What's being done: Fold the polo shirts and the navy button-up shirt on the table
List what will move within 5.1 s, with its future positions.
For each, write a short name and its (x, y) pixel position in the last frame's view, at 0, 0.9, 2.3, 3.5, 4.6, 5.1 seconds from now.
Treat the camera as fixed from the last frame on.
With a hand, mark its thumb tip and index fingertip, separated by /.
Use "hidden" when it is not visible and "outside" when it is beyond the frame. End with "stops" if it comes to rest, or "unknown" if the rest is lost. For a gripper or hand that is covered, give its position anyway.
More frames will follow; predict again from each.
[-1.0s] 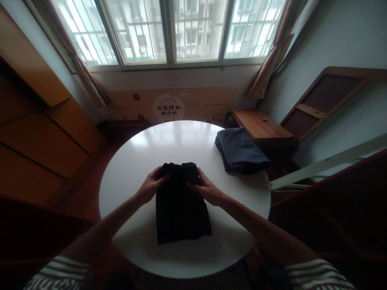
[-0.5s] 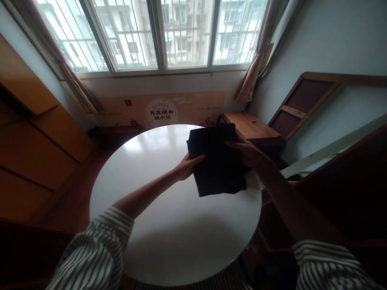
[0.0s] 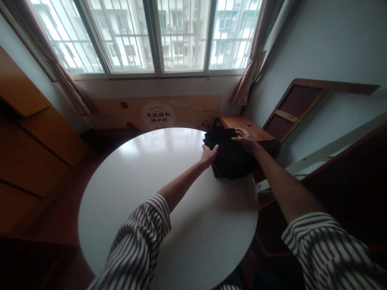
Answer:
black polo shirt: (229, 150) (229, 151) (229, 151) (229, 151) (178, 168) (174, 174)
left hand: (219, 145)/(207, 142) (224, 205)/(230, 198) (171, 197)/(169, 170) (172, 194)/(169, 168) (154, 174)/(156, 168) (152, 161)/(159, 163)
right hand: (229, 137)/(232, 129) (198, 139)/(195, 137) unknown

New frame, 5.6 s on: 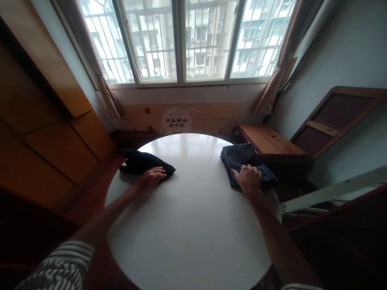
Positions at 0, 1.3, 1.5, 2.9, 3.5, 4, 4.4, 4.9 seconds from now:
black polo shirt: (145, 164) (155, 180) (155, 180) (155, 180) (155, 180) hidden hidden hidden
navy shirt: (247, 163) (157, 128) hidden (144, 149) (144, 149) hidden hidden hidden
dark navy shirt: hidden (244, 166) (242, 160) (160, 159) (164, 161) stops
black polo shirt with chest logo: hidden hidden hidden (243, 167) (214, 183) (187, 181) (163, 179) (155, 172)
left hand: (161, 167)/(162, 164) (144, 124)/(147, 128) unknown
right hand: (237, 166)/(240, 170) (242, 164)/(240, 162) (230, 164)/(226, 161) (235, 164)/(233, 167) (216, 181)/(213, 185) (243, 159)/(234, 162) (228, 162)/(223, 170) (221, 165)/(218, 173)

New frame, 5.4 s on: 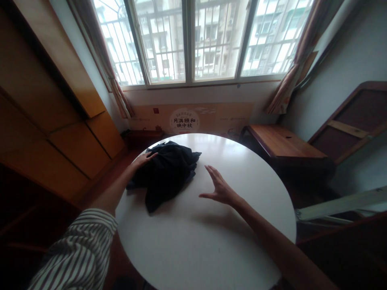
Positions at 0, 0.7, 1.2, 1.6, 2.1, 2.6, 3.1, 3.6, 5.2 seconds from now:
dark navy shirt: (189, 158) (197, 159) (203, 159) (200, 158) (193, 167) (172, 160) (163, 174) (156, 172) (152, 148)
black polo shirt with chest logo: (166, 176) (185, 195) (180, 185) (188, 192) (176, 185) (174, 199) (165, 206) (161, 192) (154, 163)
right hand: (200, 195)/(204, 166) (199, 185)/(197, 168) (192, 184)/(190, 177) (218, 160)/(213, 160) (188, 159)/(187, 155) (173, 189)/(172, 164) (159, 213)/(148, 192) (167, 198)/(155, 198) (177, 189)/(172, 183)

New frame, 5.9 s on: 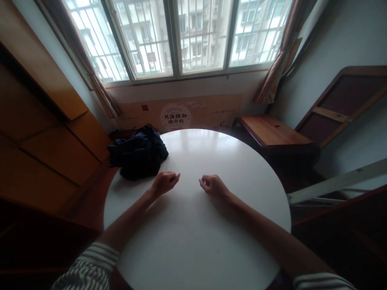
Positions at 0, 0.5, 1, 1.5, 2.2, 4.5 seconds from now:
black polo shirt with chest logo: (140, 166) (140, 166) (140, 166) (140, 166) (136, 167) (201, 179)
left hand: (179, 176)/(170, 185) (184, 191)/(184, 170) (184, 205)/(184, 174) (185, 205)/(183, 174) (164, 167)/(158, 170) (158, 151)/(160, 153)
right hand: (199, 180)/(204, 187) (197, 193)/(198, 170) (195, 204)/(199, 173) (195, 204)/(200, 173) (202, 177)/(202, 180) unknown

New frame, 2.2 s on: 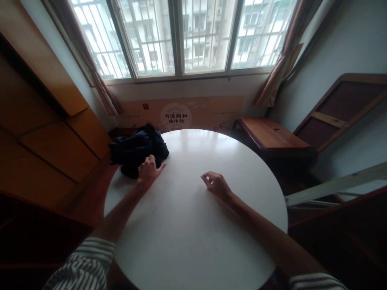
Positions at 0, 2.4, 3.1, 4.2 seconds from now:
black polo shirt with chest logo: (138, 164) (202, 178) (210, 178) (207, 192)
left hand: (165, 166)/(158, 169) (160, 149)/(162, 152) (192, 184)/(194, 171) (172, 160)/(173, 153)

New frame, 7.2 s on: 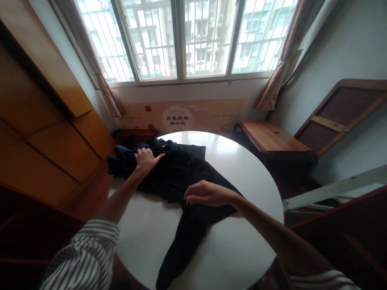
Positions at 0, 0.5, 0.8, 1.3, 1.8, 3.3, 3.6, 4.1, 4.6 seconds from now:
black polo shirt with chest logo: (187, 187) (203, 196) (193, 207) (200, 180) (196, 185) (194, 211) (195, 208) (198, 207) (203, 208)
left hand: (163, 155)/(152, 152) (187, 198)/(197, 202) (167, 196)/(173, 193) (184, 153)/(184, 153) (181, 192)/(175, 198) (180, 152)/(177, 150) (178, 152)/(178, 148) (177, 153)/(176, 150) (192, 175)/(201, 165)

